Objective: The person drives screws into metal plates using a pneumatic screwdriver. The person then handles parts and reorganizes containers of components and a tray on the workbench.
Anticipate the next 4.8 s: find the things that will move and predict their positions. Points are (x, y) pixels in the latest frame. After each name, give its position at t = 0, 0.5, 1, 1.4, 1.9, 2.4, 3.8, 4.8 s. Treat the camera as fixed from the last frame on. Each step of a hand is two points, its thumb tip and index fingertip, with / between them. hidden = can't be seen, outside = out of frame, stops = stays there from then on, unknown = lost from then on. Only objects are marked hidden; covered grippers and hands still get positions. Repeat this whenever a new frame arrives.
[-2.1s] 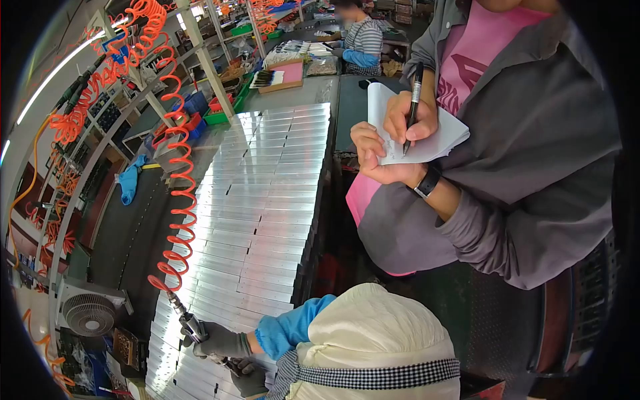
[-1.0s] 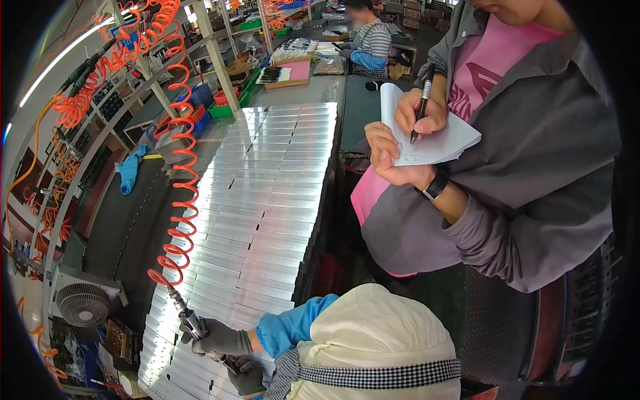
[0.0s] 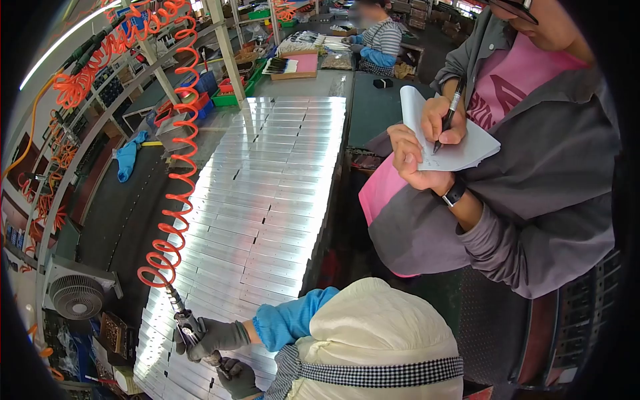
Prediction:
pneumatic screwdriver: (189, 329) (186, 327) (189, 327) (192, 323) (200, 319) stops
left hand: (216, 364)/(215, 361) (219, 364)/(216, 360) (221, 363)/(220, 368) (222, 361)/(220, 366) (225, 359)/(223, 359) (228, 359)/(227, 361) (228, 360)/(229, 357) (227, 360)/(230, 357)
right hand: (195, 358)/(178, 343) (192, 355)/(177, 341) (194, 355)/(182, 342) (196, 351)/(184, 338) (202, 347)/(193, 339) stops

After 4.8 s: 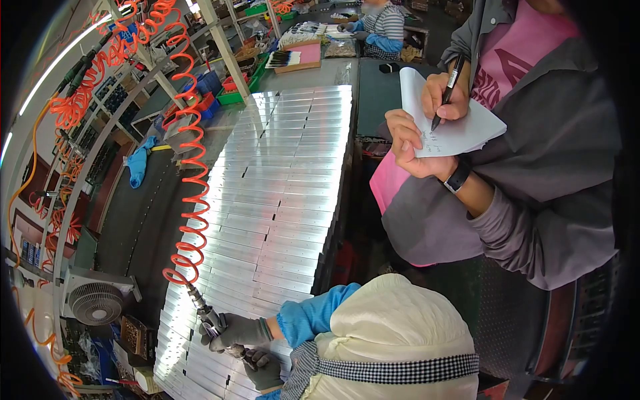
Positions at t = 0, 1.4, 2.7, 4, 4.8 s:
pneumatic screwdriver: (212, 324) (199, 321) (143, 375) (140, 325) (132, 321)
handful of small screws: hidden hidden (215, 386) (189, 345) (190, 347)
left hand: (243, 357)/(246, 354) (235, 356)/(238, 354) (204, 389)/(206, 385) (180, 346)/(180, 342) (181, 346)/(180, 341)
right hand: (216, 349)/(209, 341) (198, 345)/(192, 336) (143, 382)/(131, 372) (142, 335)/(132, 322) (134, 330)/(125, 320)

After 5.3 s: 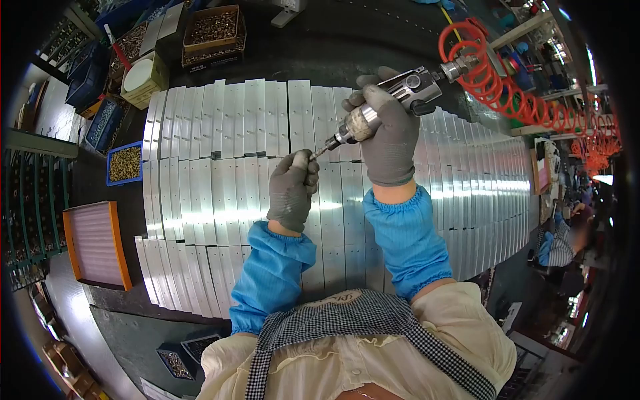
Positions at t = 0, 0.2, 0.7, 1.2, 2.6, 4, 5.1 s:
pneumatic screwdriver: (390, 102) (385, 99) (361, 95) (358, 87) (378, 103) (366, 100) (401, 99)
left hand: (301, 152)/(310, 152) (288, 147)/(304, 144) (294, 153)/(301, 143) (292, 152)/(297, 141) (290, 148)/(302, 149) (288, 145)/(299, 140) (297, 147)/(303, 141)
right hand: (375, 94)/(379, 72) (366, 89)/(376, 69) (330, 94)/(348, 68) (330, 86)/(347, 62) (354, 100)/(368, 68) (333, 102)/(348, 79) (376, 89)/(393, 60)

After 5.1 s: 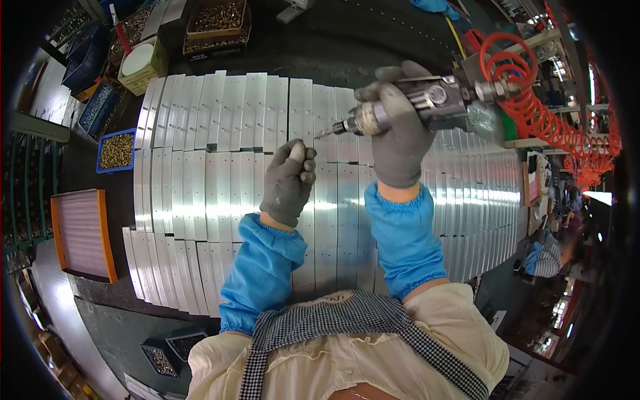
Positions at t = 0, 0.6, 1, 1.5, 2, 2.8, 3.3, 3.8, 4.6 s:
pneumatic screwdriver: (412, 105) (410, 110) (411, 111) (391, 116) (411, 110) (414, 119) (405, 115) (407, 112) (444, 130)
handful of small screws: (302, 170) (310, 172) (315, 174) (314, 172) (313, 175) (317, 174) (318, 178) (323, 173) (341, 173)
left hand: (297, 145)/(304, 139) (310, 148)/(316, 154) (313, 148)/(321, 147) (309, 151)/(319, 149) (313, 148)/(319, 142) (309, 153)/(325, 148) (318, 153)/(326, 153) (323, 150)/(329, 146) (340, 141)/(349, 155)
right hand: (389, 92)/(408, 65) (404, 96)/(412, 76) (399, 98)/(410, 85) (360, 108)/(382, 88) (378, 105)/(393, 77) (398, 112)/(415, 91) (379, 108)/(400, 89) (379, 107)/(396, 87) (433, 121)/(442, 101)

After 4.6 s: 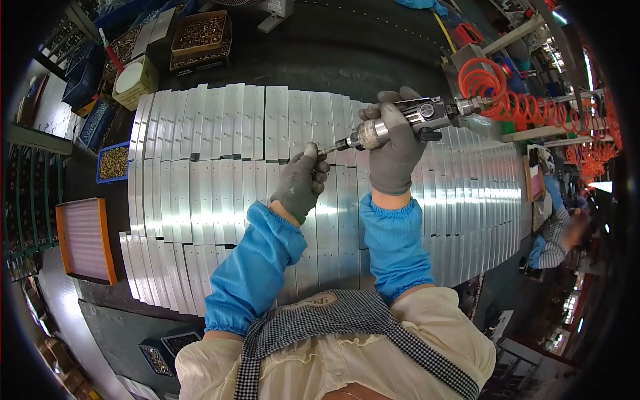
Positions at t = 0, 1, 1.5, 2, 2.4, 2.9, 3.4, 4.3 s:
pneumatic screwdriver: (405, 120) (372, 105) (405, 119) (403, 117) (384, 109) (423, 126) (426, 130) (403, 115)
handful of small screws: (314, 174) (323, 168) (325, 170) (326, 172) (326, 170) (325, 169) (337, 176) (339, 173)
left hand: (310, 143)/(321, 156) (320, 146)/(324, 146) (314, 142)/(325, 154) (322, 153)/(333, 152) (321, 153)/(330, 148) (319, 147)/(333, 148) (332, 150)/(347, 158) (340, 149)/(345, 149)
right hand: (390, 113)/(402, 91) (343, 107)/(361, 86) (391, 108)/(406, 87) (386, 108)/(404, 93) (353, 111)/(370, 94) (403, 118)/(421, 92) (418, 120)/(431, 104) (372, 112)/(387, 96)

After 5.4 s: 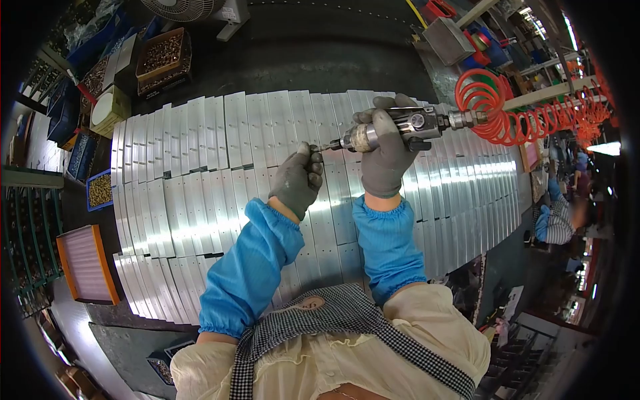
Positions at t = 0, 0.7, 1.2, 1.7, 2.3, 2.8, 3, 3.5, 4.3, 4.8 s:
pneumatic screwdriver: (400, 128) (385, 118) (377, 110) (369, 109) (406, 119) (381, 116) (378, 110) (408, 119) (404, 118) (395, 113)
left hand: (303, 144)/(311, 151) (314, 157)/(321, 154) (312, 153)/(318, 151) (306, 146)/(314, 149) (318, 146)/(327, 154) (317, 158)/(324, 153) (318, 150)/(324, 149) (313, 144)/(321, 149) (326, 160)/(334, 154) (330, 152)/(337, 149)
right hand: (382, 120)/(397, 96) (363, 113)/(385, 94) (347, 111)/(366, 89) (338, 112)/(352, 90) (396, 104)/(407, 90) (352, 114)/(370, 95) (348, 110)/(364, 92) (392, 109)/(407, 85) (378, 112)/(401, 94) (366, 116)/(384, 97)

